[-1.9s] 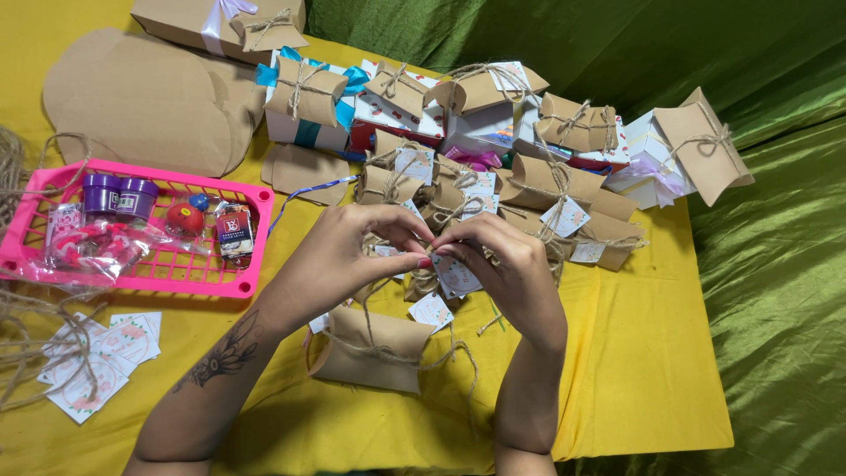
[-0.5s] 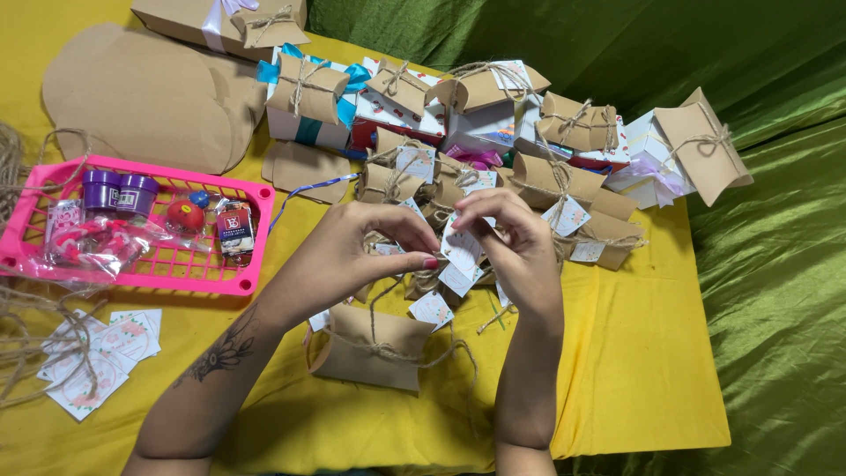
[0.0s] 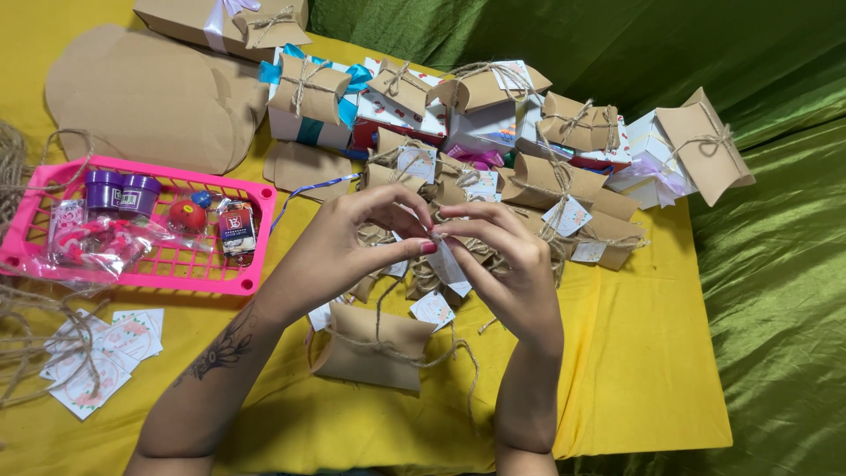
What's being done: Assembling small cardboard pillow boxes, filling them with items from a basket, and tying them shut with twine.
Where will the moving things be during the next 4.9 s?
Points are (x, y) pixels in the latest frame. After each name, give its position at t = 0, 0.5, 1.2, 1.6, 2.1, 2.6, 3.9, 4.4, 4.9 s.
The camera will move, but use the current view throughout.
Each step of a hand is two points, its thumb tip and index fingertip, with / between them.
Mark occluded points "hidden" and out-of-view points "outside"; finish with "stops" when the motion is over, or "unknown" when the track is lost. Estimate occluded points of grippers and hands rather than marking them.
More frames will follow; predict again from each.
white floral gift tag: (446, 262) (427, 266) (361, 332) (380, 318) (376, 325) (364, 337) (388, 311) stops
length of jute twine: (378, 342) (381, 341) (389, 349) (390, 335) (387, 343) (368, 349) (394, 333) (393, 328) (389, 322)
left hand: (435, 252)/(441, 223) (438, 244)/(437, 222) (383, 321)/(389, 320) (382, 304)/(406, 296) (367, 337)/(365, 324) (374, 305)/(359, 312) (384, 325)/(384, 333) (385, 324)/(388, 327) (381, 319)/(390, 314)
right hand: (449, 241)/(435, 232) (447, 241)/(453, 234) (473, 317)/(472, 312) outside/(330, 471) (416, 372)/(437, 373) (349, 424)/(361, 406) (407, 329)/(398, 337) (404, 325)/(400, 330) (404, 322)/(397, 323)

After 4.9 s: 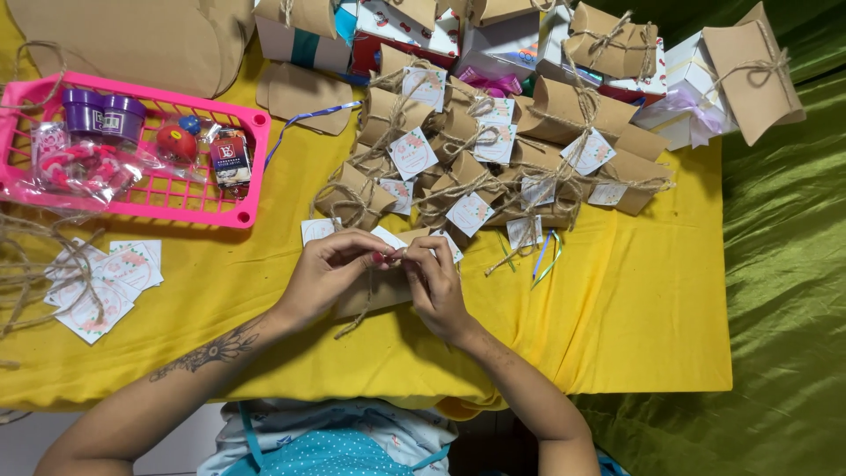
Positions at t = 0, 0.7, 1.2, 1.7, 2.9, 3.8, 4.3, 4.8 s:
length of jute twine: (391, 259) (398, 257) (399, 259) (395, 268) (395, 267) (391, 279) (398, 276) (404, 274)
left hand: (383, 256)/(392, 251) (370, 258)/(401, 246) (377, 261)/(403, 250) (375, 267)/(403, 258) (381, 267)/(387, 258) (381, 261)/(387, 258) (366, 240)/(369, 234) (366, 243)/(376, 231)
right hand: (408, 261)/(400, 262) (424, 250)/(408, 240) (413, 256)/(403, 242) (426, 258)/(402, 237) (415, 258)/(403, 251) (407, 292)/(412, 287) (415, 308)/(422, 301) (427, 310)/(434, 293)

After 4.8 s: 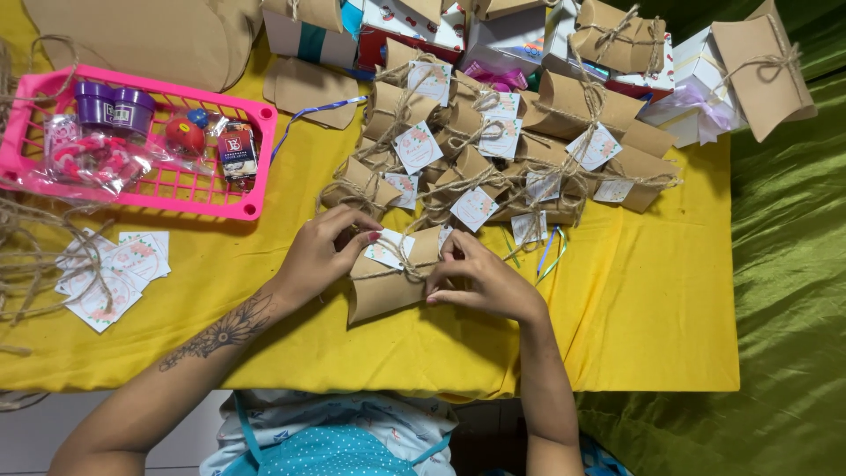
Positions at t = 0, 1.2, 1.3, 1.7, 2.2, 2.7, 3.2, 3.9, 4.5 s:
kraft pillow box tied with twine: (395, 274) (417, 285) (423, 284) (434, 226) (705, 165) (674, 123) (665, 124) stops
white floral gift tag: (390, 249) (403, 303) (400, 301) (421, 259) (668, 184) (644, 150) stops
length of jute twine: (407, 268) (418, 286) (416, 282) (410, 235) (697, 177) (660, 127) stops
left hand: (370, 238)/(379, 226) (399, 280)/(399, 241) (397, 280)/(398, 244) (389, 267)/(382, 203) (365, 263)/(401, 227) (381, 262)/(409, 230) (392, 263)/(413, 243) (376, 278)/(351, 303) (184, 27)/outside
right hand: (429, 306)/(437, 289) (424, 250)/(434, 225) (431, 251)/(434, 229) (474, 250)/(477, 209) (734, 197)/(728, 189) (692, 143)/(705, 141) (709, 137)/(719, 128) (358, 280)/(351, 262) (362, 270)/(356, 260)

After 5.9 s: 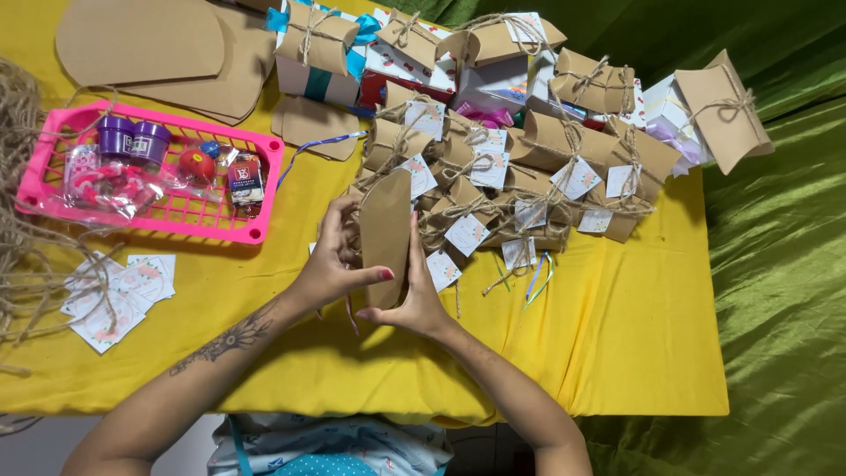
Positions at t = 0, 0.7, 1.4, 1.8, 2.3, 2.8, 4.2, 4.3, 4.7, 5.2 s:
untied kraft pillow box sleeve: (385, 241) (352, 228) (365, 284) (371, 279) (367, 283) (370, 300) (352, 279) (365, 273) (380, 272) (386, 275)
left hand: (391, 273)/(364, 202) (377, 269)/(364, 229) (373, 279)/(382, 271) (380, 273)/(391, 271) (377, 291)/(389, 278) (382, 305)/(394, 299) (385, 293)/(371, 223) (379, 276)/(369, 217) (388, 284)/(380, 221) (392, 303)/(387, 223)
right hand: (359, 316)/(414, 213) (377, 278)/(430, 216) (394, 270)/(413, 227) (391, 281)/(404, 217) (394, 289)/(400, 221) (396, 293)/(393, 238) (390, 264)/(396, 249) (397, 266)/(401, 258) (386, 297)/(400, 286) (389, 294)/(404, 298)

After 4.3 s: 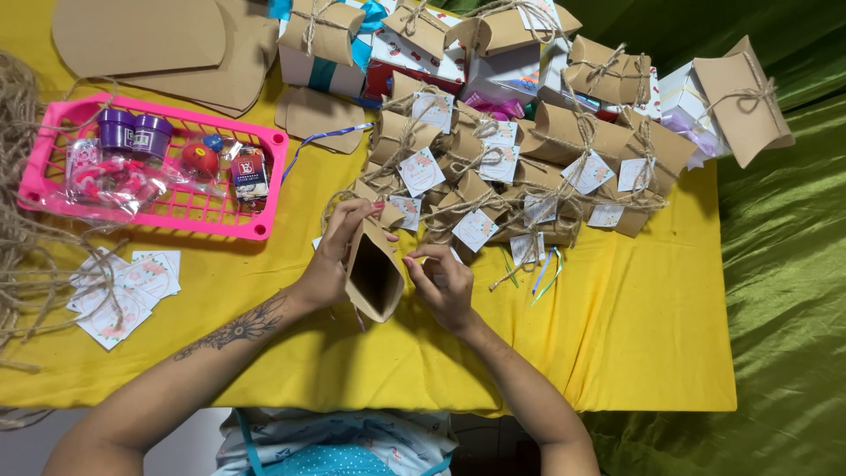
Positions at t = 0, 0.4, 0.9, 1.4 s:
untied kraft pillow box sleeve: (373, 268) (389, 268) (396, 272) (403, 277)
left hand: (387, 271)/(377, 210) (396, 279)/(388, 215) (400, 299)/(396, 218) (401, 319)/(394, 219)
right hand: (405, 261)/(410, 253) (394, 291)/(408, 281) (396, 289)/(411, 292) (400, 278)/(415, 253)

